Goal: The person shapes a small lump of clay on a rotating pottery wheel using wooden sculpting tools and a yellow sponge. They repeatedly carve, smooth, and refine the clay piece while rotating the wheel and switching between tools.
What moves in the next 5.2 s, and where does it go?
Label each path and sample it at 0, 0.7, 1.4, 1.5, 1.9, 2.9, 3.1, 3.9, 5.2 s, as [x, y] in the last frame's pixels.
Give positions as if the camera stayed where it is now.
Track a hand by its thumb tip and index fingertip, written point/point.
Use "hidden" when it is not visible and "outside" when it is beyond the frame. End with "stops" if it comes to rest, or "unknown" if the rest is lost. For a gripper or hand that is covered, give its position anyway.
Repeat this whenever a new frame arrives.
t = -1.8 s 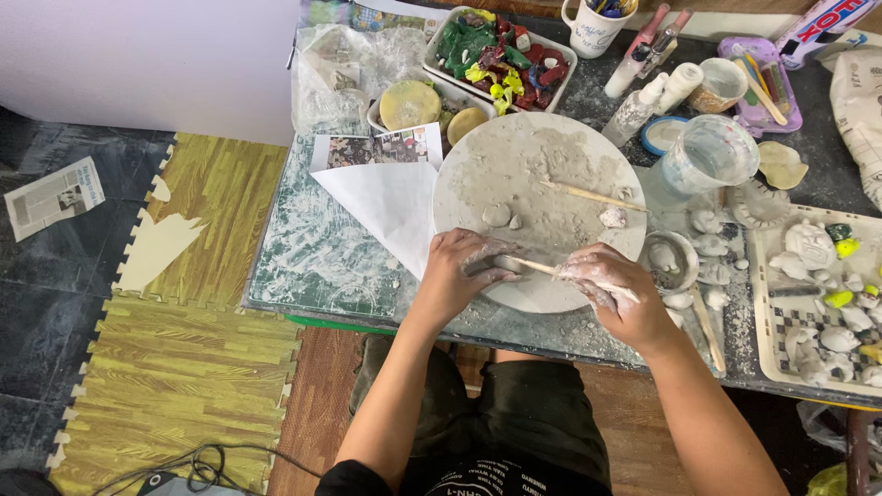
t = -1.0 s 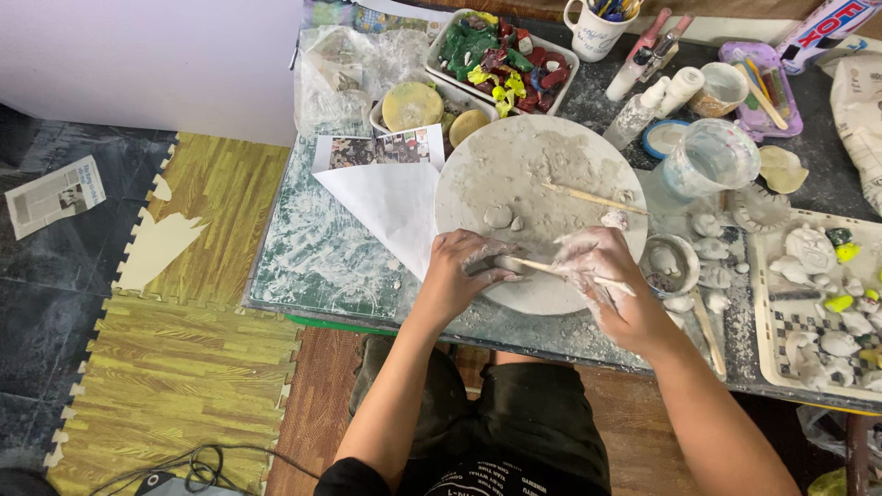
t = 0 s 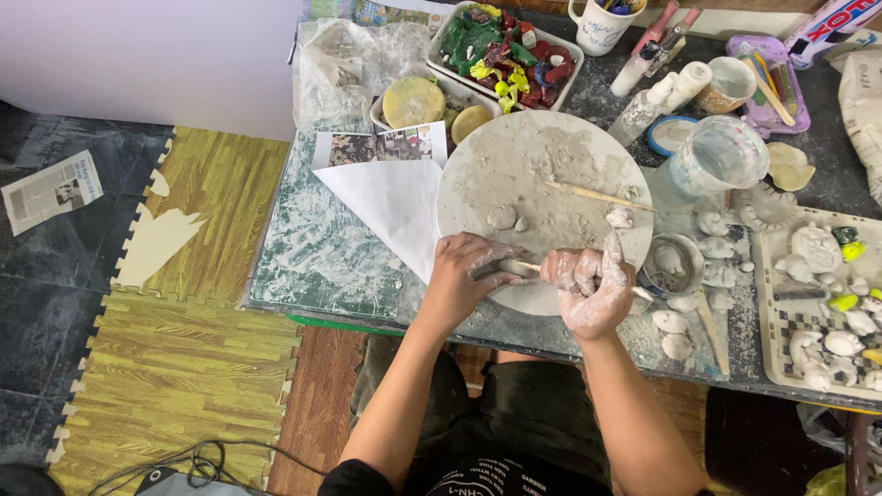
right hand: [614, 251]/[594, 290] [608, 244]/[586, 289] [596, 237]/[577, 279] [595, 235]/[575, 278] [600, 234]/[577, 277] [605, 228]/[589, 277] [610, 232]/[593, 277] [630, 244]/[614, 288] [625, 234]/[621, 278]

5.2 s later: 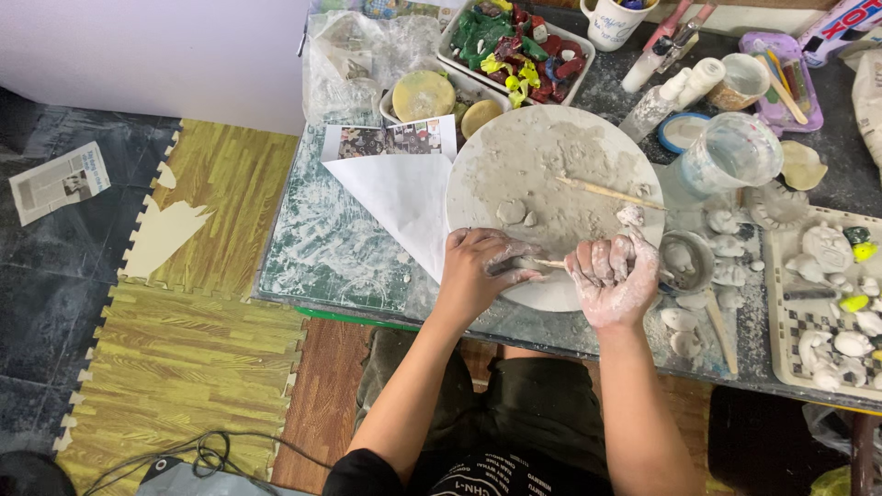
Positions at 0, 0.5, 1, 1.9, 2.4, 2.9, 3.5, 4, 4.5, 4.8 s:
wooden sculpting knife with angled tip: [602, 270] [601, 268] [600, 270] [612, 243] [673, 266] [661, 278] [656, 278] [649, 267] [633, 273] [640, 273]
left hand: [531, 278]/[526, 249] [530, 278]/[520, 248] [527, 279]/[524, 248] [530, 276]/[522, 247] [531, 277]/[523, 241] [518, 256]/[519, 238] [498, 256]/[500, 228] [505, 247]/[508, 230] [530, 277]/[525, 252] [522, 283]/[522, 242]
right hand: [633, 231]/[629, 275] [629, 233]/[627, 276] [626, 240]/[627, 277] [632, 194]/[612, 255] [752, 261]/[677, 261] [727, 267]/[665, 265] [712, 268]/[664, 269] [647, 263]/[646, 255] [633, 276]/[632, 263] [641, 274]/[638, 261]

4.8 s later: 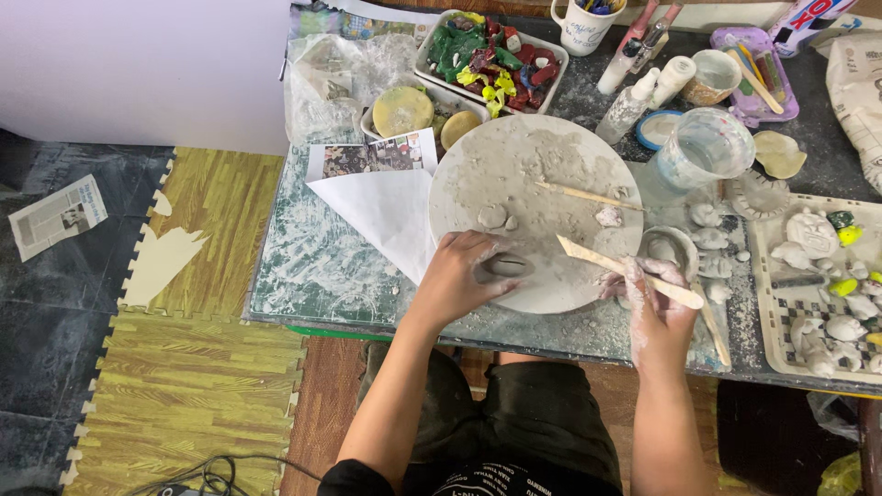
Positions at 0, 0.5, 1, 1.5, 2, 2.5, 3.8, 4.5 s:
wooden sculpting knife with angled tip: [630, 271] [614, 284] [622, 271] [613, 259] [575, 264] [596, 257] [614, 253] [586, 258]
oval gray clay lump with groove: [506, 266] [512, 265] [509, 251] [505, 251] [503, 247] stops
left hand: [514, 288]/[511, 248] [511, 285]/[505, 252] [508, 272]/[506, 234] [501, 275]/[507, 233] [507, 270]/[491, 227] [520, 264]/[500, 226] [525, 266]/[506, 219] [516, 267]/[501, 222]
right hand: [630, 272]/[627, 259] [618, 283]/[611, 272] [622, 268]/[621, 261] [606, 264]/[612, 246] [568, 266]/[567, 257] [591, 252]/[587, 245] [612, 255]/[610, 243] [582, 266]/[577, 252]

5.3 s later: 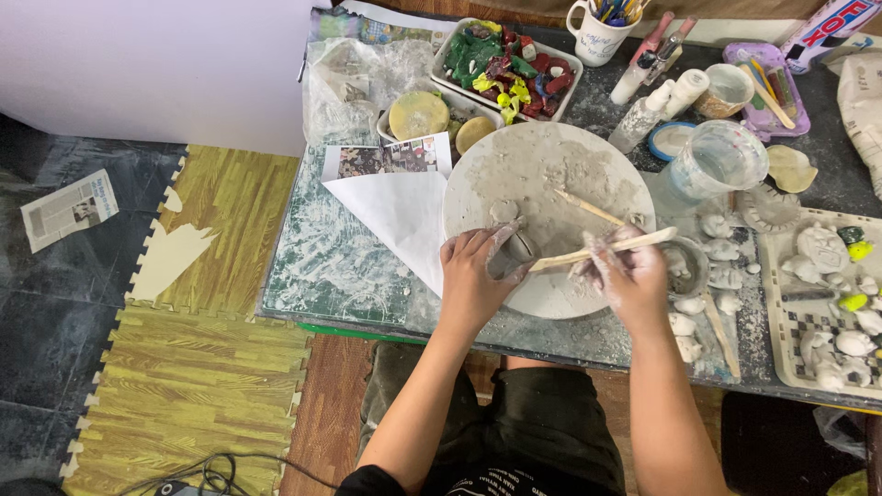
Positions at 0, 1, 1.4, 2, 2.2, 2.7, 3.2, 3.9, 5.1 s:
wooden sculpting knife with angled tip: [604, 249] [601, 242] [610, 243] [629, 254] [646, 261] [650, 269] [658, 271] [642, 278] [610, 274]
oval gray clay lump with groove: [518, 247] [518, 248] [520, 248] [524, 246] [526, 252] [524, 253] [526, 254] [524, 257] [550, 272]
left hand: [528, 271]/[513, 226] [528, 272]/[512, 228] [528, 273]/[515, 226] [531, 274]/[505, 229] [525, 278]/[512, 240] [530, 275]/[505, 246] [534, 282]/[518, 233] [536, 281]/[513, 235] [563, 299]/[529, 245]
right hand: [593, 244]/[596, 254] [589, 234]/[589, 245] [597, 227]/[599, 240] [624, 238]/[619, 252] [646, 245]/[644, 253] [647, 260]/[649, 259] [654, 259]/[654, 257] [636, 278]/[644, 267] [577, 281]/[590, 273]

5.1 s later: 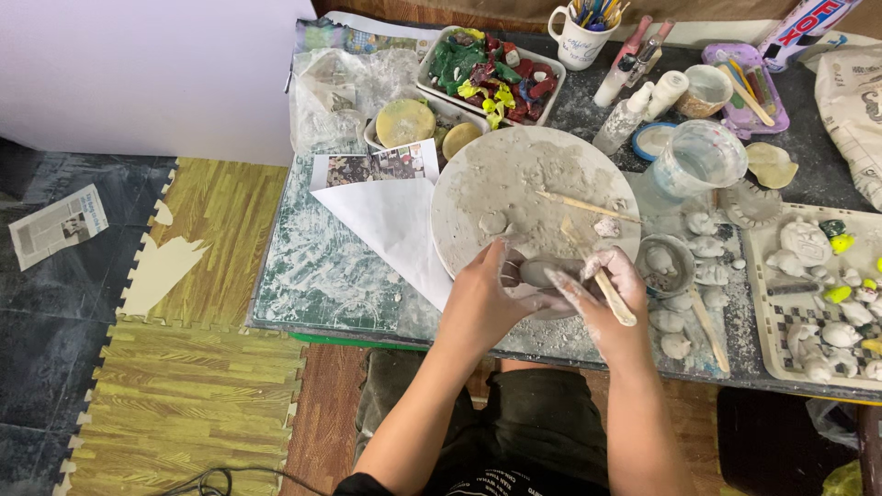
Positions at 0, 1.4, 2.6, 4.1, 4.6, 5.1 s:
wooden sculpting knife with angled tip: [599, 274] [593, 282] [656, 287] [604, 257] stops
oval gray clay lump with groove: [540, 274] [529, 266] [518, 264] [525, 272] stops
left hand: [553, 300]/[518, 248] [534, 273]/[513, 258] [495, 232]/[531, 273] [510, 241]/[540, 275] [507, 243]/[539, 264] [504, 237]/[541, 257]
right hand: [567, 282]/[580, 273] [561, 275]/[579, 279] [650, 280]/[648, 277] [578, 258]/[581, 251] [584, 255]/[586, 251] [571, 257]/[573, 252]

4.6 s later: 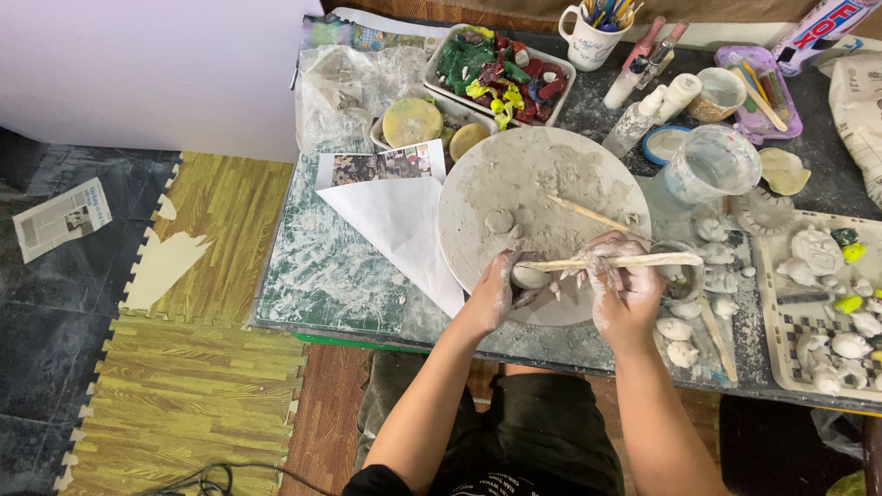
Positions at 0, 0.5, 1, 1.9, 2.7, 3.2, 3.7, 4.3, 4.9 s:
wooden sculpting knife with angled tip: [609, 262] [605, 259] [608, 271] [628, 267] [645, 277] [625, 274] [634, 272] [616, 271] [627, 268]
right hand: [591, 260]/[593, 255] [579, 261]/[580, 256] [590, 264]/[594, 258] [610, 266]/[608, 262] [636, 272]/[634, 264] [608, 273]/[608, 265] [628, 271]/[627, 264] [596, 269]/[597, 261] [614, 263]/[614, 261]

